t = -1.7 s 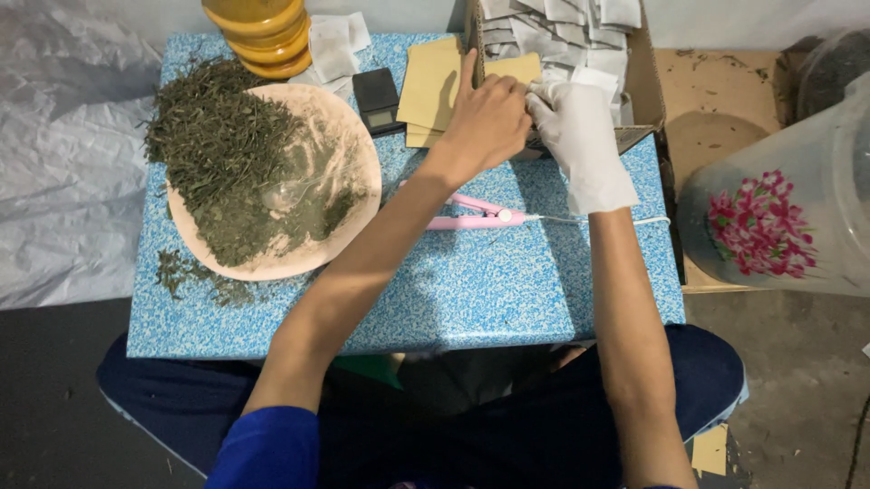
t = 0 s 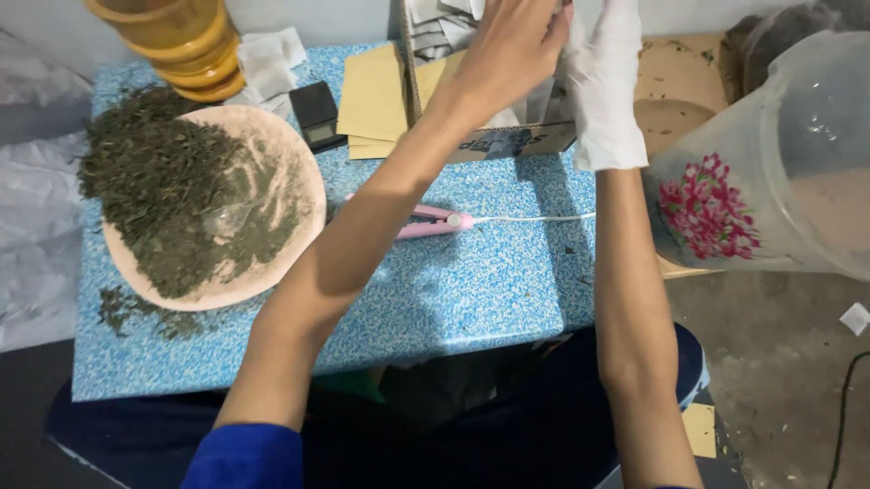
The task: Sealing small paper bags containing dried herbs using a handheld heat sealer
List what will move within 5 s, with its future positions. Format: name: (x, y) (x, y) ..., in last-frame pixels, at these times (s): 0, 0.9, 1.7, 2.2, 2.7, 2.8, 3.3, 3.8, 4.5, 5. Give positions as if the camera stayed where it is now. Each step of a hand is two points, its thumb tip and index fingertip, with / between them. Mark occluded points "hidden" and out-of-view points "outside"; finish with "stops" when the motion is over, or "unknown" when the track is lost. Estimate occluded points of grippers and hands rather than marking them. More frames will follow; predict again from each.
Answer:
white paper tea bag with string: hidden (386, 205) (363, 189) (357, 187) (360, 185) (364, 186) (374, 186) (342, 177) (346, 177) (358, 186)
left hand: (561, 12)/(568, 11) (364, 213)/(385, 197) (354, 171)/(362, 168) (336, 168)/(348, 177) (328, 166)/(333, 207) (329, 164)/(334, 209) (362, 175)/(363, 171) (328, 169)/(326, 171) (332, 173)/(330, 174) (346, 178)/(343, 181)

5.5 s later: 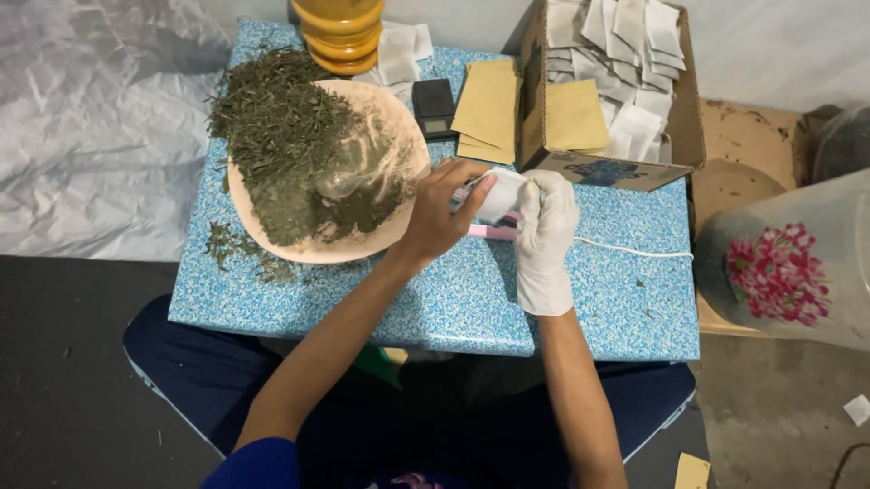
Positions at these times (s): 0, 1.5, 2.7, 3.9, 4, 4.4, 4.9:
white paper tea bag with string: (499, 194) (471, 155) (475, 157) (467, 161) (465, 161) (467, 159) (478, 176)
pink handheld heat sealer with white cord: (495, 227) (480, 216) (491, 192) (514, 178) (526, 175) (532, 144) (503, 167)
left hand: (492, 179)/(494, 176) (464, 151)/(457, 152) (466, 155)/(461, 155) (451, 151)/(457, 144) (449, 149)/(458, 142) (446, 147)/(457, 137) (465, 157)/(471, 153)
right hand: (532, 184)/(526, 180) (458, 233)/(480, 183) (477, 209)/(490, 178) (500, 195)/(523, 168) (509, 195)/(535, 164) (504, 166)/(534, 133) (476, 190)/(520, 165)

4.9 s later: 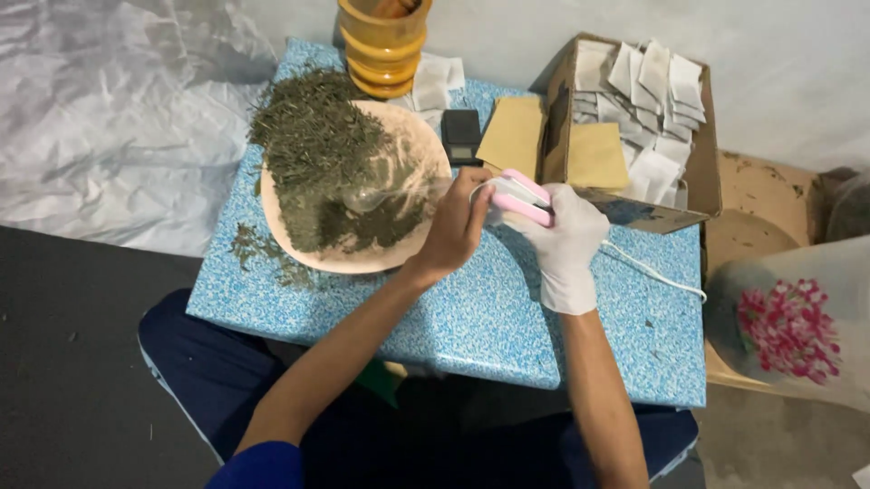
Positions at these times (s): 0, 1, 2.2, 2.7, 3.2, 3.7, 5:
white paper tea bag with string: (500, 205) (500, 209) (504, 213) (506, 216) (492, 218) (505, 223) (508, 226)
left hand: (490, 186)/(496, 182) (489, 185)/(496, 190) (493, 187)/(503, 193) (499, 192)/(505, 188) (517, 221)/(515, 198) (511, 211)/(500, 220) (505, 202)/(504, 212)

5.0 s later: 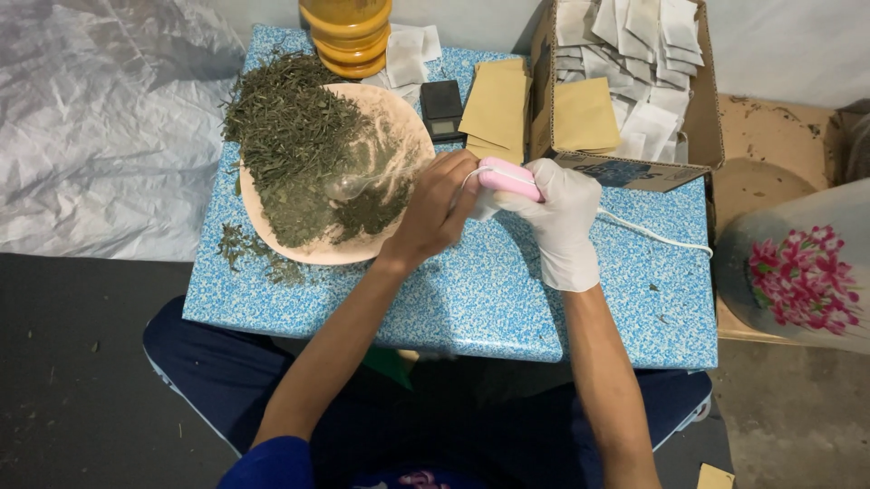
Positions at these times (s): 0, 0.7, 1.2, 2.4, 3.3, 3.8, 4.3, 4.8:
white paper tea bag with string: (487, 202) (462, 201) (484, 183) (475, 165) (470, 167) (467, 169) (469, 179) (482, 175)
pink handheld heat sealer with white cord: (513, 179) (501, 191) (519, 177) (529, 176) (529, 175) (524, 179) (516, 183) (519, 173)
left hand: (480, 177)/(482, 187) (492, 201)/(485, 196) (496, 190)/(487, 183) (467, 154)/(450, 166) (463, 163)/(452, 167) (462, 158)/(450, 171) (464, 164)/(455, 170) (464, 167)/(471, 175)
right hand: (488, 201)/(524, 184) (481, 204)/(519, 197) (499, 191)/(536, 193) (509, 188)/(551, 191) (501, 198)/(533, 156) (498, 201)/(530, 178) (486, 202)/(527, 177) (490, 196)/(528, 165)

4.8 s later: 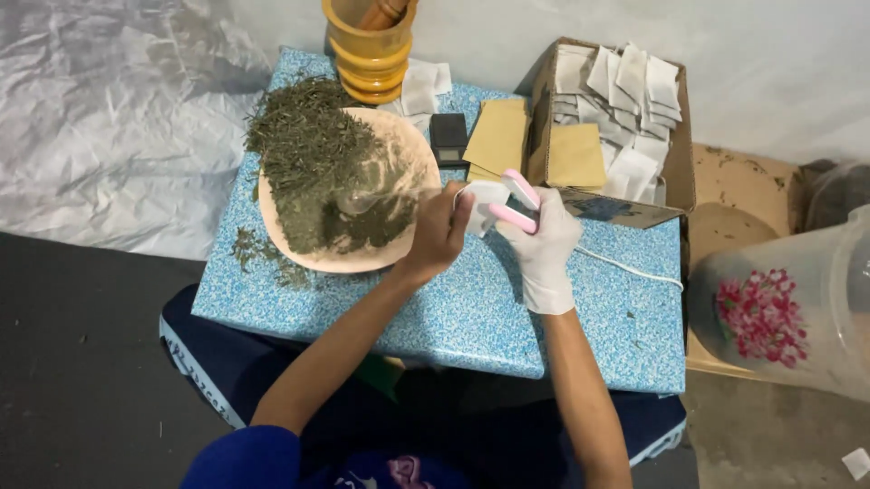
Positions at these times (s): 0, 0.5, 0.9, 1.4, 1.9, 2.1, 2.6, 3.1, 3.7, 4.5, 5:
white paper tea bag with string: (485, 204) (492, 209) (485, 215) (483, 225) (465, 230) (461, 225) (460, 227) hidden hidden (479, 223) (493, 227)
pink handheld heat sealer with white cord: (518, 204) (506, 207) (505, 207) (505, 210) (494, 221) (493, 221) (489, 221) (490, 218) (491, 221) (511, 214) (516, 213)
left hand: (470, 196)/(476, 202) (477, 203)/(480, 207) (479, 203)/(482, 203) (477, 207)/(479, 216) (493, 231)/(488, 211) (493, 228)/(485, 214) (493, 221)/(469, 224) (495, 222)/(471, 220) (502, 235)/(478, 221) (505, 234)/(487, 216) (497, 216)/(494, 214)
right hand: (491, 223)/(526, 197) (476, 223)/(514, 206) (478, 227)/(515, 212) (481, 226)/(515, 215) (472, 233)/(505, 220) (470, 231)/(503, 221) (469, 230)/(500, 223) (490, 233)/(509, 218) (519, 213)/(515, 223) (553, 206)/(532, 219) (559, 204)/(535, 217)

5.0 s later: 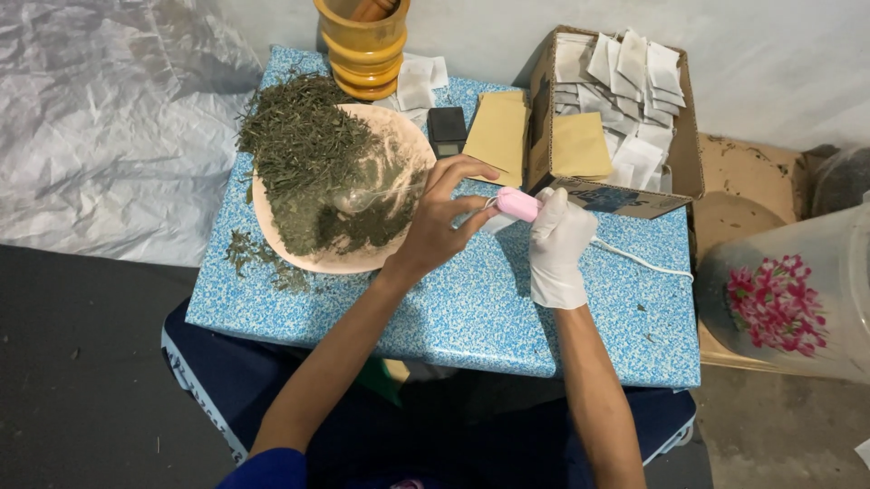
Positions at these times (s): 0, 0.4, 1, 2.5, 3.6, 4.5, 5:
white paper tea bag with string: (498, 219) (498, 216) (500, 216) (494, 204) (467, 181) (474, 173) (476, 174)
pink handheld heat sealer with white cord: (519, 205) (520, 204) (521, 204) (529, 201) (560, 197) (545, 199) (531, 207)
left hand: (501, 207)/(498, 205) (500, 207)/(497, 206) (501, 206)/(499, 205) (492, 198)/(490, 199) (449, 171)/(447, 182) (461, 173)/(455, 185) (460, 173)/(454, 184)
right hand: (563, 194)/(539, 210) (566, 194)/(542, 208) (567, 194)/(545, 211) (571, 192)/(553, 208) (583, 186)/(566, 199) (575, 216)/(557, 198) (556, 205)/(547, 208)

